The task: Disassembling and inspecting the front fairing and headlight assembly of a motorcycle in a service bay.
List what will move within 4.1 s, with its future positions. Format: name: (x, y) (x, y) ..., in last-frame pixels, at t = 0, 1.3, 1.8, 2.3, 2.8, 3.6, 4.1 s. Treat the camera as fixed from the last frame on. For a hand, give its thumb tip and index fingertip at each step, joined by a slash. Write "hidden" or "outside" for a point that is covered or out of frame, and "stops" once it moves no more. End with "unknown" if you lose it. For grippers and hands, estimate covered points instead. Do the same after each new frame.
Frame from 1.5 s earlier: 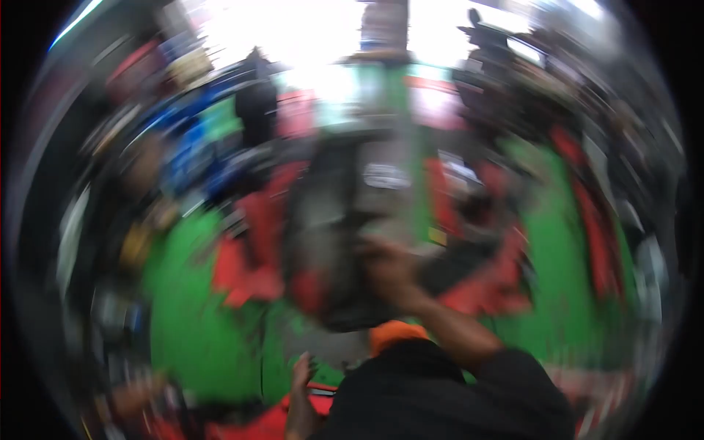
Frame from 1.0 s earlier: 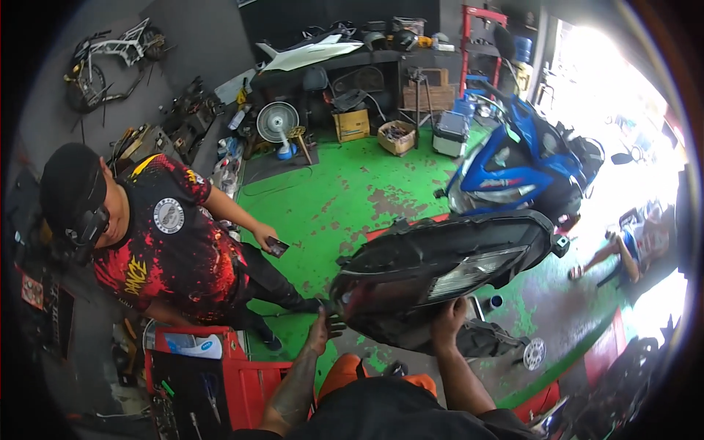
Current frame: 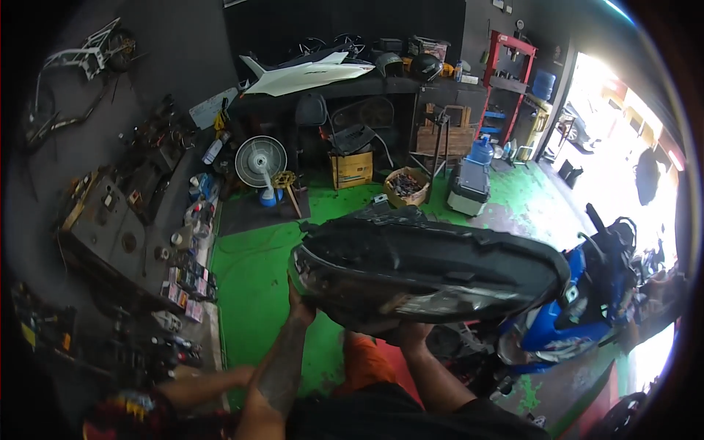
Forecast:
black headlight assembly: (424, 273) (449, 182) (458, 214) (456, 191) (390, 165) (244, 149) (226, 167)
left hand: (291, 272)/(310, 264) (291, 191)/(289, 194) (384, 83)/(384, 83) (360, 147)/(358, 151) (314, 173)/(313, 182) (224, 128)/(204, 125) (207, 144)/(201, 143)
right hand: (418, 304)/(413, 295) (453, 154)/(456, 165) (468, 186)/(467, 203) (456, 161)/(458, 174) (386, 149)/(390, 152) (233, 154)/(240, 156) (213, 168)/(219, 172)

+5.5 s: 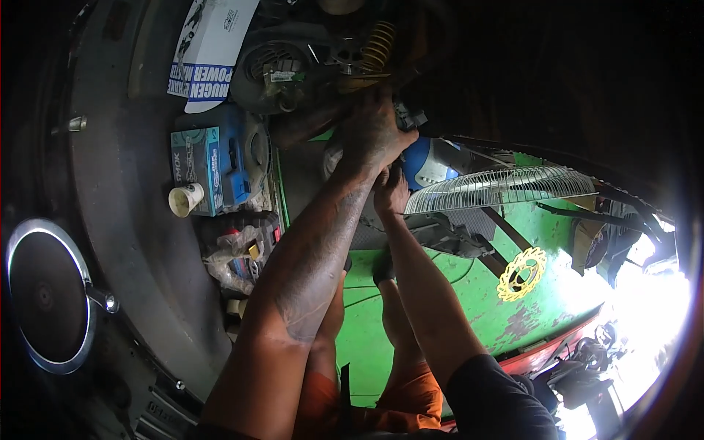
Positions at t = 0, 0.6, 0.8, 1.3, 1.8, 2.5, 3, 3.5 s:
left hand: (411, 131)/(383, 86) (391, 147)/(360, 101) (319, 248)/(295, 222) (344, 314)/(336, 285) (457, 377)/(458, 357) (478, 436)/(479, 430) (489, 400)/(490, 393) (502, 416)/(505, 412)
right hand: (379, 169)/(391, 165) (453, 357)/(459, 350) (434, 426)/(436, 423) (375, 435)/(372, 431) (384, 418)/(381, 412) (368, 419)/(361, 412) (387, 436)/(391, 433) (422, 437)/(423, 433)

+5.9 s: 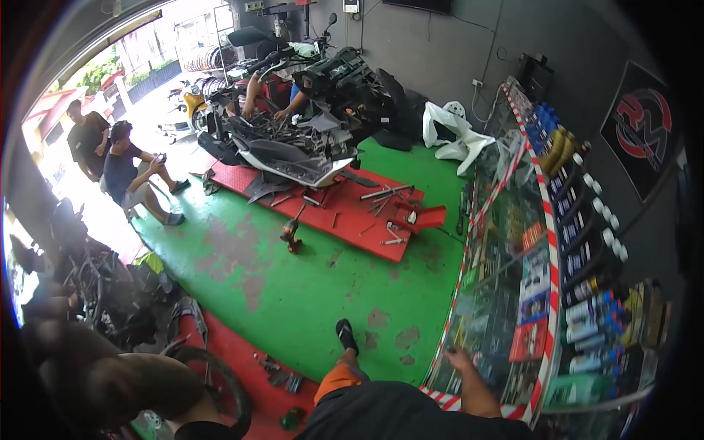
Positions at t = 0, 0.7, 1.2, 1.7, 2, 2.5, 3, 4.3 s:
black-handled screwdriver: hidden hidden hidden hidden hidden (409, 197) (409, 197) (362, 228)
left hand: (104, 381)/(40, 330) (284, 93)/(280, 91) (298, 93)/(297, 79) (296, 96)/(292, 83) (288, 91)/(287, 86) (284, 167)/(282, 168) (369, 208)/(368, 210) (384, 237)/(383, 237)
right hand: (443, 352)/(447, 353) (403, 208)/(407, 209) (332, 81)/(327, 70) (332, 83)/(334, 78) (333, 82)/(328, 72) (404, 163)/(410, 162) (384, 326)/(385, 329) (381, 296)/(380, 299)

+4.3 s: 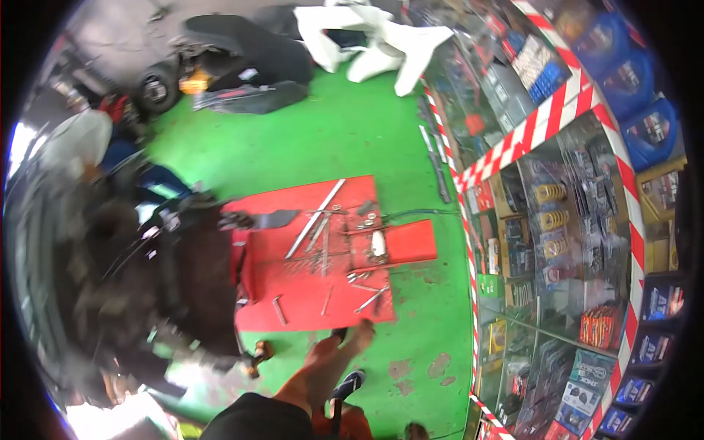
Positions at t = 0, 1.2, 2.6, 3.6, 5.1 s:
black-handled screwdriver: (340, 334) (152, 428) (70, 387) hidden (33, 288)
chrome motorcycle handlebar with mirrors: (36, 276) (36, 276) (36, 276) (23, 267) hidden
left hand: (377, 322)/(374, 319) (149, 434)/(142, 424) (72, 402)/(65, 389) unknown
right hand: (414, 433)/(414, 426) outside/(183, 432) unknown

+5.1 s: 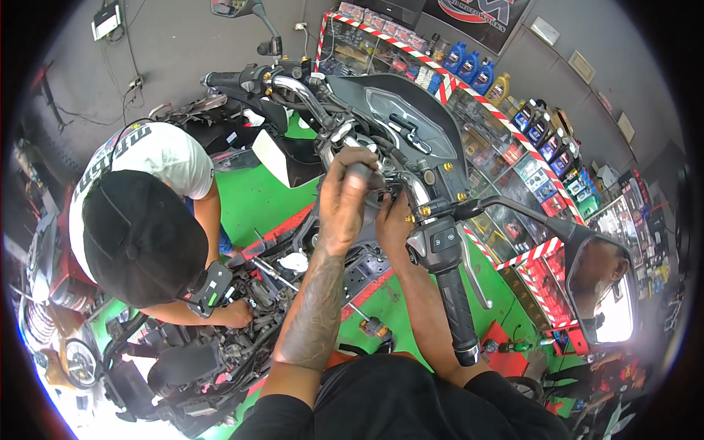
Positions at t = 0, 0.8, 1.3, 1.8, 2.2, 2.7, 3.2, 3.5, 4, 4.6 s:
black-handled screwdriver: (359, 176) (366, 160) (364, 163) (355, 165) (354, 169) (350, 174) (341, 174) (352, 163) (371, 165) (359, 167)
left hand: (373, 176)/(367, 158) (381, 166)/(364, 146) (358, 161)/(366, 134) (363, 166)/(361, 143) (371, 163)/(360, 137) (383, 165)/(354, 156) (374, 157)/(354, 149) (369, 162)/(352, 138) (367, 173)/(358, 138) (372, 167)/(354, 140)
right hand: (387, 195)/(402, 186) (387, 194)/(401, 185) (383, 197)/(397, 188) (376, 200)/(385, 193) (379, 197)/(390, 192) (383, 196)/(394, 185) (383, 196)/(394, 185) (378, 195)/(387, 187) (376, 198)/(387, 190) (378, 194)/(391, 181)

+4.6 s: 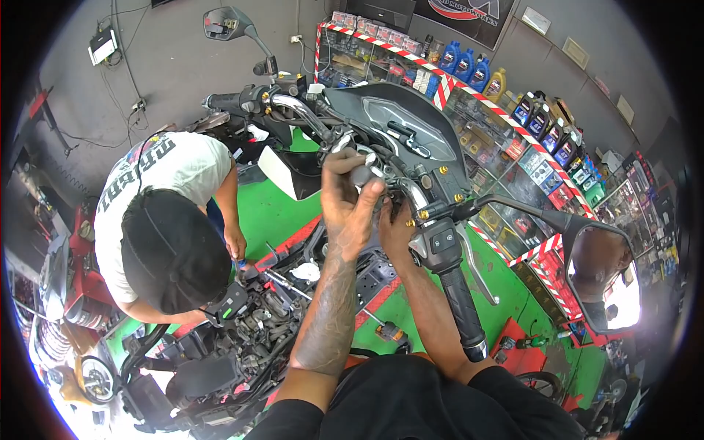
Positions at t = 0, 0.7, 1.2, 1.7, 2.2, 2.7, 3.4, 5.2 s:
black-handled screwdriver: (362, 176) (335, 195) (328, 189) (279, 212) (256, 167) (270, 160) (292, 151) (300, 115)
chrome motorcycle handlebar with mirrors: (354, 150) (354, 150) (354, 150) (354, 150) (354, 150) (327, 163) (311, 159) (328, 148)
left hand: (374, 176)/(356, 151) (360, 168)/(340, 179) (357, 165)/(333, 170) (293, 183)/(289, 185) (232, 148)/(254, 161) (277, 117)/(295, 135) (290, 124)/(303, 140) (303, 106)/(304, 102)
right hand: (385, 200)/(397, 187) (387, 201)/(396, 196) (380, 200)/(396, 191) (381, 221)/(386, 213) (490, 301)/(482, 314) (481, 329)/(490, 313) (470, 330)/(474, 323) (452, 338)/(454, 326)

